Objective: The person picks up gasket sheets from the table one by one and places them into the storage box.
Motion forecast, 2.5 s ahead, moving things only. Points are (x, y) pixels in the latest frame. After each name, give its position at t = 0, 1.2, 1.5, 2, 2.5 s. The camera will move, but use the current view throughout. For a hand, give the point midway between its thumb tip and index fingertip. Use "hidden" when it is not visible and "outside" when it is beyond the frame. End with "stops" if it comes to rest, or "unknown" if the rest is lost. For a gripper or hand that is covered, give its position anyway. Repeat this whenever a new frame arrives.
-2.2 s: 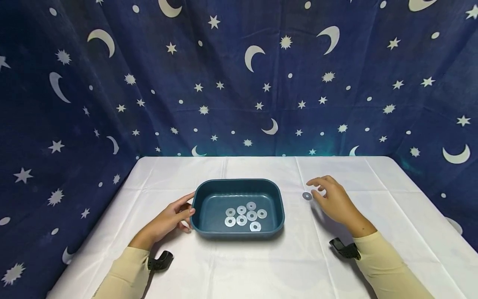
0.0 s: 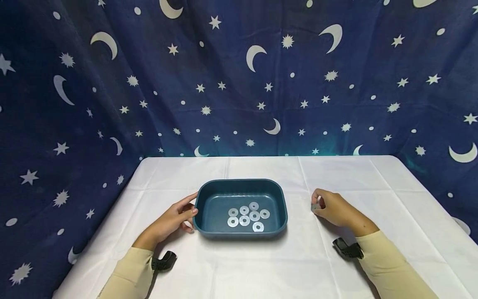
silver metal washer gasket: (314, 207) (256, 202) (247, 199) (239, 198) (236, 200)
right hand: (316, 210) (257, 209) (248, 203) (241, 199) (236, 200)

